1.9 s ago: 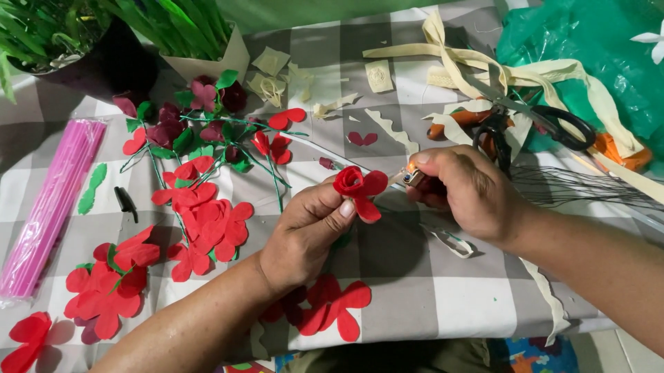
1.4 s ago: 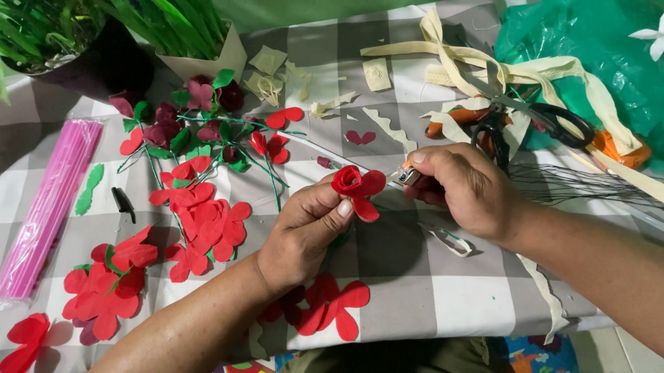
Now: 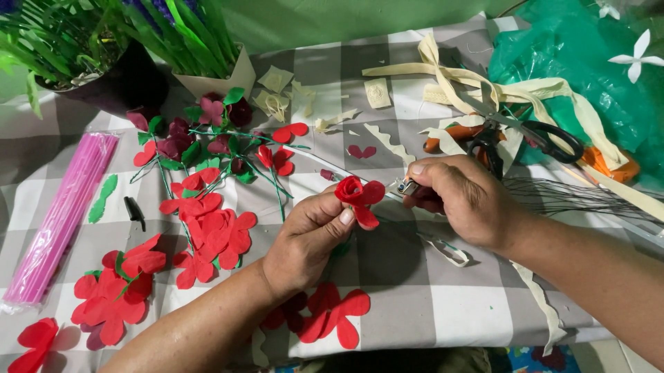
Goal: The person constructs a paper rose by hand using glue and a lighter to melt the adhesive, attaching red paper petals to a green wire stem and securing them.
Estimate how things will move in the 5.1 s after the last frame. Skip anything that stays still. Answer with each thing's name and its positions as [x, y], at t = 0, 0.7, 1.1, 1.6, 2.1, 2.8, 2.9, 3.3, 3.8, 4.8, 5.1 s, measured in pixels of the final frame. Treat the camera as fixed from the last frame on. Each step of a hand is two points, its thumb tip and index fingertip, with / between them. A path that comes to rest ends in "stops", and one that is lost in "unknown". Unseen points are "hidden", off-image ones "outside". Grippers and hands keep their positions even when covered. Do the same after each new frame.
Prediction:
red paper rose on green wire stem: [357, 195] [353, 193] [347, 191] [364, 191] [364, 200] [374, 213] stops
red lighter: [417, 190] [406, 173] [398, 167] stops
translucent glue stick: [390, 188] [390, 186] [391, 189] [419, 164] [390, 197] [396, 198] [398, 192] [398, 201] [408, 196] [417, 181] [412, 192]
left hand: [354, 211]/[374, 221] [352, 212]/[371, 220] [347, 219]/[362, 225] [353, 207]/[367, 223] [353, 210]/[378, 212] [361, 220]/[383, 224] [359, 221]/[376, 231] [361, 222]/[392, 218] [359, 223]/[392, 212] [361, 220]/[381, 221] [366, 219]/[392, 215]
right hand: [422, 169]/[423, 198] [399, 184]/[392, 159] [381, 208]/[367, 211] [435, 176]/[425, 164] [409, 194]/[406, 190] [412, 192]/[405, 192] [417, 187]/[415, 184] [417, 194]/[413, 197] [423, 193]/[423, 184] [395, 208]/[384, 201] [388, 218]/[377, 211]

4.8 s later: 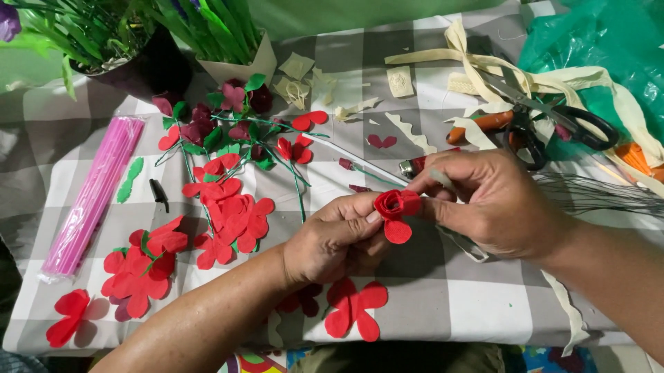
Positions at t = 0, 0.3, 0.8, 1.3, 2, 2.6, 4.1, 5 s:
red paper rose on green wire stem: [394, 208] [397, 207] [397, 212] [394, 214] [395, 206] [387, 199] [361, 182] [370, 188]
red lighter: [421, 164] [421, 164] [421, 164] [421, 164] [421, 164] [421, 164] [438, 171] [454, 182]
translucent glue stick: [440, 178] [435, 190] [444, 205] [442, 206] [433, 184] [425, 198] [397, 177] [403, 183]
left hand: [379, 217]/[400, 219] [384, 216]/[412, 213] [387, 219]/[395, 236] [391, 221]/[397, 241] [383, 214]/[402, 223] [378, 208]/[387, 226] [359, 201]/[384, 196] [364, 204]/[386, 207]
right hand: [415, 205]/[404, 198] [408, 216]/[396, 208] [404, 219]/[405, 212] [402, 220]/[394, 212] [427, 196]/[434, 192] [433, 202]/[416, 197] [441, 189]/[424, 151] [457, 149]/[439, 185]

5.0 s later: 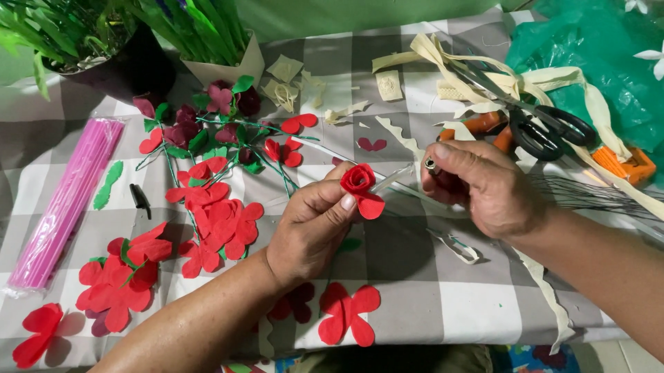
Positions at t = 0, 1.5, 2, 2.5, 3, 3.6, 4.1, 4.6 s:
red paper rose on green wire stem: [360, 183] [365, 187] [362, 184] [363, 190] [368, 174] [372, 180] [384, 188] [385, 191]
red lighter: [440, 176] [427, 177] [425, 161] [407, 165] stops
translucent glue stick: [391, 178] [393, 185] [392, 179] [400, 182] [415, 181] [404, 191] [408, 196] [406, 208]
left hand: [354, 198]/[376, 202] [358, 200]/[378, 206] [354, 197]/[375, 204] [362, 203]/[385, 177] [356, 188]/[374, 193] [362, 192]/[378, 199] [370, 199]/[388, 202] [372, 200]/[386, 207]
right hand: [442, 146]/[425, 181] [442, 161]/[413, 176] [416, 163]/[408, 158] [392, 204]/[381, 182] [413, 189]/[412, 171] [414, 189]/[408, 183] [411, 195]/[410, 195] [419, 206]/[420, 208]

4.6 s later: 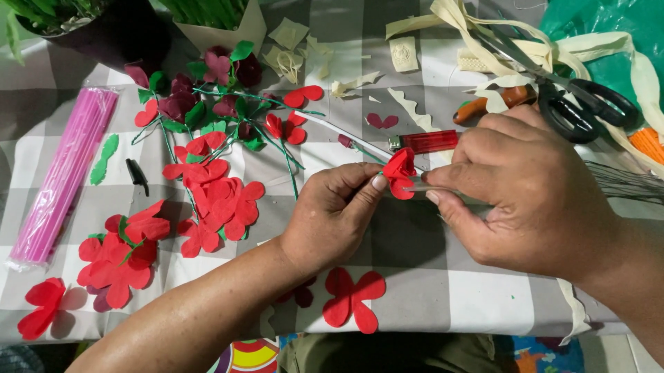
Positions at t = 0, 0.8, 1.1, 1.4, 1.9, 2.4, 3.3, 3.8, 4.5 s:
red paper rose on green wire stem: [399, 169] [400, 167] [394, 164] [385, 154] [395, 160] [393, 162] [398, 189] [400, 220] [380, 198]
translucent glue stick: [423, 189] [421, 185] [417, 194] [444, 181] [445, 197] [465, 174] [460, 183] [463, 193] [455, 198]
left hand: [385, 179]/[399, 187] [386, 178]/[399, 184] [382, 174]/[395, 185] [373, 167]/[391, 175] [383, 175]/[400, 187] [384, 180]/[398, 193] [398, 194]/[409, 200] [388, 215]/[406, 197] [377, 196]/[394, 185]
right hand: [437, 187]/[439, 190] [428, 185]/[443, 193] [426, 198]/[421, 194] [419, 202]/[430, 170] [416, 183]/[408, 175] [398, 189]/[438, 162] [405, 199]/[392, 185] [406, 222]/[398, 206] [432, 214]/[433, 183]

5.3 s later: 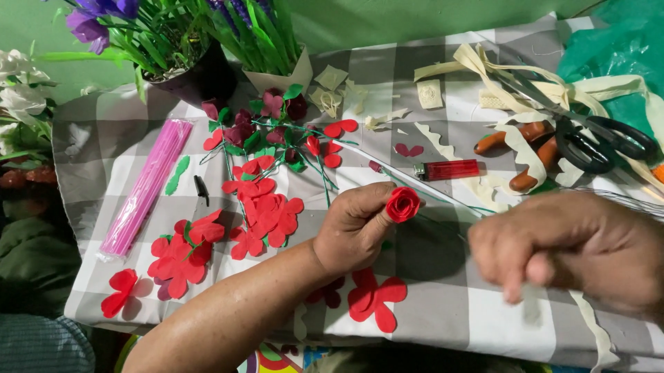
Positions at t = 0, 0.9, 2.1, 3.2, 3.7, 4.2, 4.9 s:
red paper rose on green wire stem: [403, 204] [422, 231] [419, 226] [421, 240] [425, 244] [431, 242] [428, 231]
translucent glue stick: [530, 307] [503, 127] [503, 143] stops
left hand: [402, 207]/[417, 207] [420, 230]/[444, 226] [396, 234]/[419, 235] [412, 243]/[410, 252] [418, 244]/[419, 253] [420, 247]/[426, 248] [411, 224]/[422, 243]
right hand: [528, 273]/[516, 308] [515, 142]/[520, 134] [442, 234]/[424, 229] [456, 235]/[436, 230] [439, 242]/[436, 243] [453, 238]/[450, 243] [474, 220]/[467, 188]

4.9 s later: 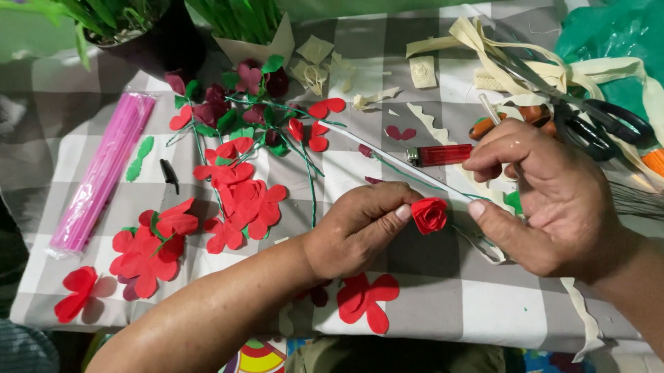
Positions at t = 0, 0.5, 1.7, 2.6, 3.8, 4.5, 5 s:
red paper rose on green wire stem: [428, 214] [431, 206] [446, 215] [510, 193] [456, 215] [237, 128] [196, 62]
left hand: [411, 207]/[420, 227] [417, 210]/[426, 214] [419, 217]/[417, 228] [430, 236]/[438, 258] [416, 212]/[422, 205] [266, 135]/[278, 134] [242, 113]/[267, 83]
right hand: [476, 202]/[470, 168] [422, 215]/[430, 179] [422, 233]/[419, 200] [479, 209]/[490, 204] [440, 225]/[442, 188] [490, 125]/[493, 119] [432, 144]/[425, 131]

